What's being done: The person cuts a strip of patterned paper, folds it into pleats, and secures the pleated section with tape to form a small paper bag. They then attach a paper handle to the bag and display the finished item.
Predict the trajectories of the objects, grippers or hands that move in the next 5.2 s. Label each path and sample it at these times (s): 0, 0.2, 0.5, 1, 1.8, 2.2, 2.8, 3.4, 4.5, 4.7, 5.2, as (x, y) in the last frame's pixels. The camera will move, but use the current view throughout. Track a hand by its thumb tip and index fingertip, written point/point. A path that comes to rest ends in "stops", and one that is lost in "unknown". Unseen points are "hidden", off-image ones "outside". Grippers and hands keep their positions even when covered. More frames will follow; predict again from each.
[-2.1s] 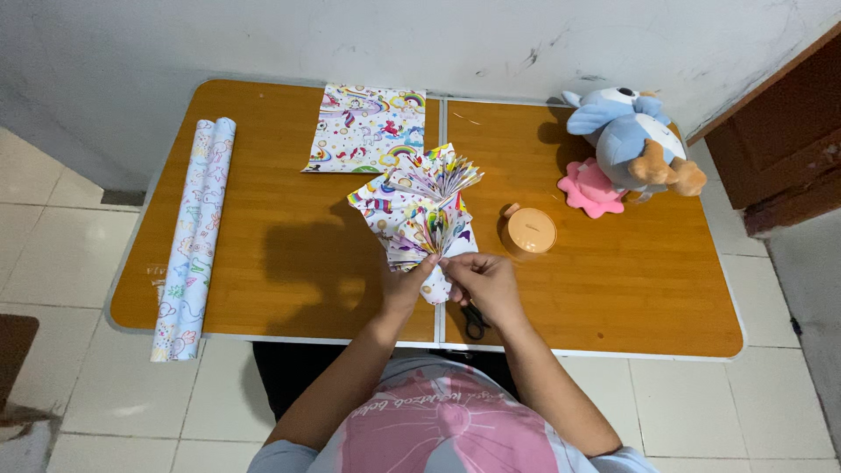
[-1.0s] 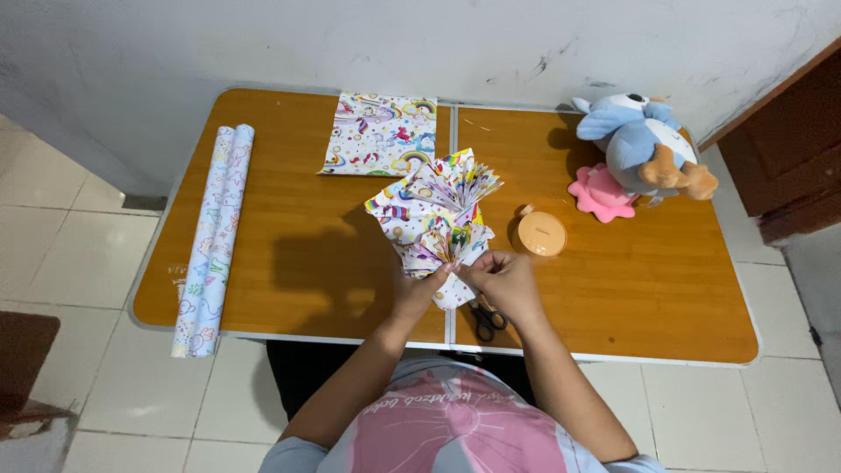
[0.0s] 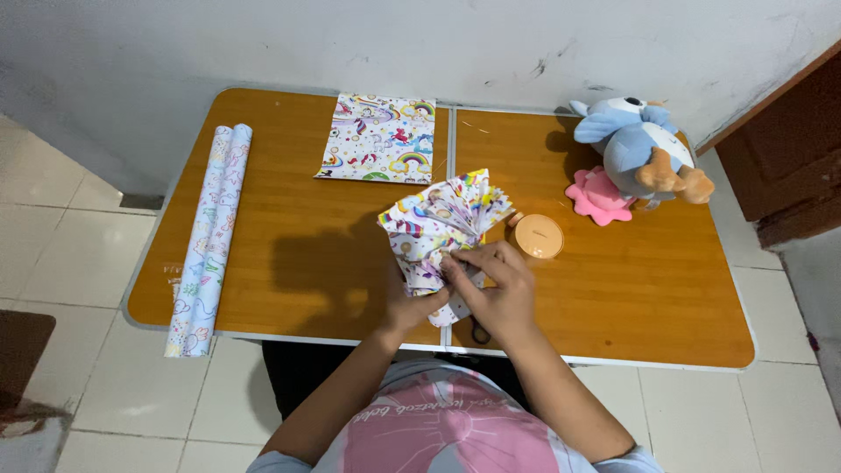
unicorn-patterned pleated paper gift bag: (439, 239) (441, 240) (439, 245) (434, 261) (439, 268) (440, 269) (438, 271) (430, 275) stops
left hand: (452, 287)/(442, 256) (446, 295)/(436, 256) (405, 271)/(410, 247) (418, 260)/(417, 237) (426, 266)/(424, 241) (430, 268)/(429, 231) (428, 270)/(426, 236) (427, 263)/(424, 246) (428, 263)/(431, 249) (429, 274)/(429, 249) (428, 281)/(430, 259)
right hand: (450, 266)/(457, 252) (447, 264)/(454, 252) (444, 262)/(453, 252) (433, 273)/(440, 265) (544, 254)/(544, 251) (552, 255)/(542, 257) (544, 252)/(550, 255) (438, 294)/(439, 279) (432, 277)/(436, 266) (434, 277)/(434, 264) (437, 274)/(438, 245)

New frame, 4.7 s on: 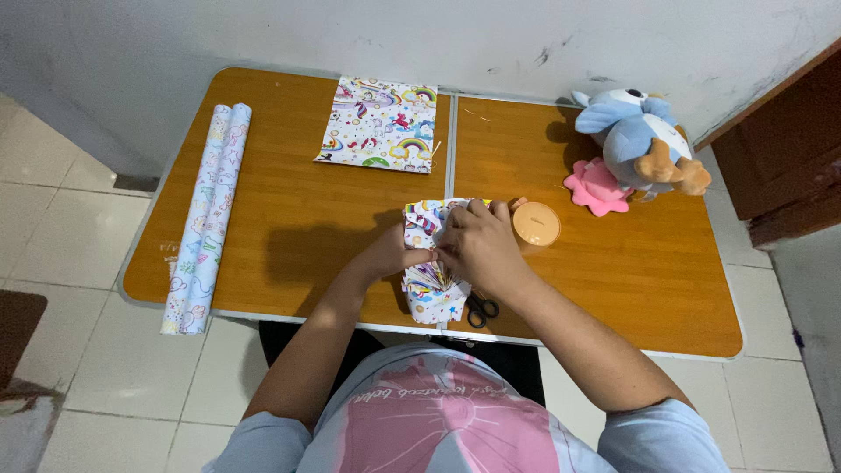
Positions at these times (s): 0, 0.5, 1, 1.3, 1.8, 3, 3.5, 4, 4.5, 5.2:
unicorn-patterned pleated paper gift bag: (436, 260) (435, 265) (446, 274) (442, 270) (430, 256) (488, 210) (471, 237) (493, 216) (494, 220) (438, 230)
left hand: (433, 258)/(434, 234) (432, 265)/(434, 244) (425, 287)/(412, 195) (419, 278)/(406, 193) (407, 186)/(416, 190) (475, 266)/(461, 213) (461, 280)/(462, 244) (497, 278)/(484, 226) (490, 281)/(483, 233) (422, 272)/(424, 244)
right hand: (441, 258)/(442, 246) (444, 256)/(447, 227) (454, 238)/(451, 238) (499, 163)/(508, 130) (512, 90)/(523, 72) (497, 38)/(498, 27) (530, 45)/(529, 33) (514, 66)/(513, 60) (503, 25)/(501, 18) (542, 161)/(529, 154)

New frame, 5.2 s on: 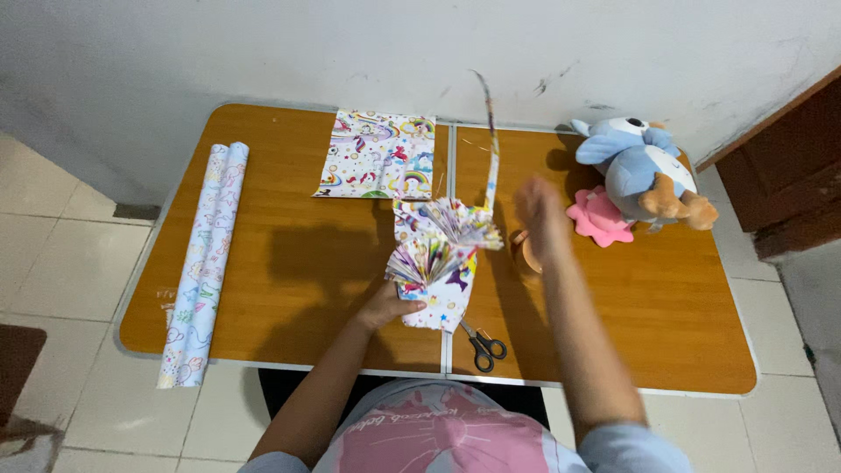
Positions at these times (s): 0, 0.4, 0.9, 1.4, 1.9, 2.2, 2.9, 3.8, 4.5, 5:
unicorn-patterned pleated paper gift bag: (438, 261) (445, 263) (440, 263) (438, 271) (441, 260) (441, 260) (435, 272) (446, 246) (441, 250) (447, 246)
left hand: (422, 306)/(424, 274) (399, 277)/(423, 254) (404, 270)/(424, 263) (398, 267)/(416, 266) (399, 259)/(414, 250) (398, 257)/(414, 247) (401, 264)/(414, 276) (409, 254)/(408, 232) (414, 264)/(413, 248) (392, 240)/(411, 235)
right hand: (542, 191)/(529, 183) (484, 282)/(477, 261) (479, 280)/(473, 260) (471, 282)/(461, 270) (476, 275)/(474, 253) (477, 276)/(476, 255) (468, 276)/(458, 277) (475, 266)/(479, 246) (469, 269)/(473, 251) (474, 264)/(477, 246)

